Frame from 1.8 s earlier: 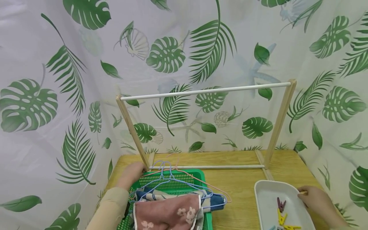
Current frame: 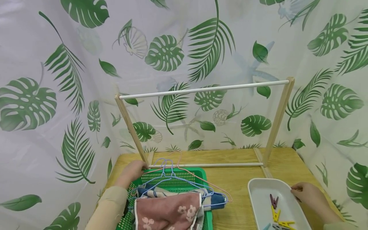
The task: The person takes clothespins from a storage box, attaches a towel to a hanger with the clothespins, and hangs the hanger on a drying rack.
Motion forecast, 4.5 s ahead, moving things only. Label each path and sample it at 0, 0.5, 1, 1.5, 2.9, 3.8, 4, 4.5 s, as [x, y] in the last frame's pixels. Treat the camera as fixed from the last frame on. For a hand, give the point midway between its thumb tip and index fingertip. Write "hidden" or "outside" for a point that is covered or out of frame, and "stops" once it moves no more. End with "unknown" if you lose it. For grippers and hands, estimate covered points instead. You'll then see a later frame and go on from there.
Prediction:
purple clothespin: [274, 202] [274, 202] [274, 202] [274, 202] [271, 199] [270, 195] [269, 194] [266, 191]
right hand: [288, 185] [288, 179] [275, 184] [271, 190] [271, 193] [270, 192] [269, 191] [265, 188]

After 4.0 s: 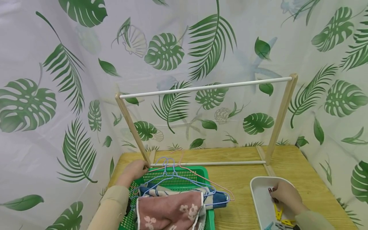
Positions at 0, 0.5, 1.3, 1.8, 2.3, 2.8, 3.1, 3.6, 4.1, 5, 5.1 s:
purple clothespin: [272, 194] [269, 191] [257, 183] [250, 179] [242, 177] [238, 177] [239, 178] [238, 178] [238, 179] stops
blue wire hanger: [173, 181] [173, 181] [173, 181] [173, 181] [173, 181] [173, 181] [173, 181] [173, 181] [173, 181] [164, 182] [164, 182]
left hand: [158, 165] [158, 165] [158, 165] [158, 165] [158, 165] [155, 167] [150, 166] [142, 174] [140, 183] [140, 187] [139, 187]
right hand: [271, 190] [267, 186] [256, 174] [251, 172] [244, 170] [241, 171] [240, 172] stops

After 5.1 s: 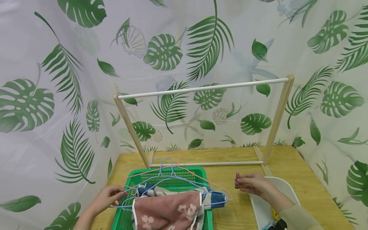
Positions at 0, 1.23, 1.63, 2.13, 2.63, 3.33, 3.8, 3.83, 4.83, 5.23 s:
purple clothespin: [237, 181] [239, 182] [240, 181] [242, 181] [246, 179] [249, 176] [252, 172] [252, 172] [256, 141] [255, 129]
blue wire hanger: [162, 182] [161, 183] [158, 176] [159, 171] [161, 159] [166, 145] [168, 136] [167, 135] [167, 104] [174, 103]
pink floral towel: [167, 211] [166, 211] [167, 211] [167, 211] [166, 206] [169, 196] [170, 194] [170, 193] [180, 150] [187, 153]
left hand: [137, 187] [139, 189] [135, 182] [135, 177] [133, 165] [136, 149] [135, 142] [135, 141] [137, 121] [144, 119]
right hand: [239, 174] [239, 176] [240, 176] [242, 175] [247, 173] [250, 170] [252, 166] [252, 166] [255, 137] [256, 127]

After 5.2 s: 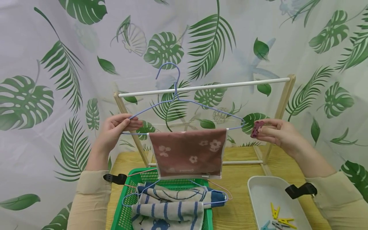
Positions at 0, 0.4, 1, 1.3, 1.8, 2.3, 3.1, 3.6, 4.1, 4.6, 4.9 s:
purple clothespin: [256, 129] [256, 121] [255, 117] [251, 118] [251, 120] [251, 123] [249, 126] stops
blue wire hanger: [177, 103] [180, 100] [186, 99] [189, 99] [196, 101] [198, 101] stops
pink floral towel: [189, 153] [194, 150] [196, 148] [198, 150] [205, 151] stops
left hand: [145, 119] [148, 117] [152, 116] [155, 116] [161, 116] [163, 117] stops
right hand: [257, 127] [257, 120] [255, 117] [253, 117] [252, 119] [252, 121] [252, 125] stops

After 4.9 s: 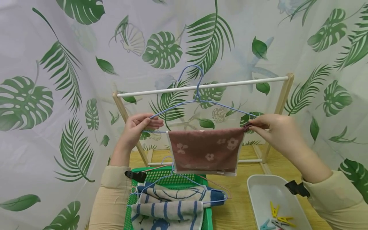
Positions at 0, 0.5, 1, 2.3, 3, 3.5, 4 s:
right hand: [250, 125] [248, 125] [247, 123] [253, 122] [269, 128] [273, 138] [273, 152]

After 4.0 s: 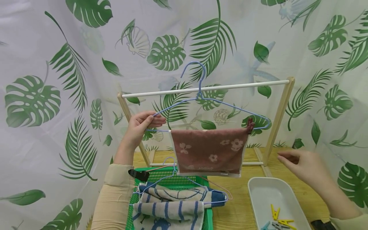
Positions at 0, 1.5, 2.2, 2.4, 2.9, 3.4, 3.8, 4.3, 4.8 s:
yellow clothespin: [275, 213] [275, 213] [275, 213] [275, 213] [275, 211] [275, 212] [273, 211] [271, 210] [270, 206]
right hand: [274, 153] [273, 190] [271, 200] [271, 201] [273, 201] [273, 200] [273, 202] [270, 203] [268, 200]

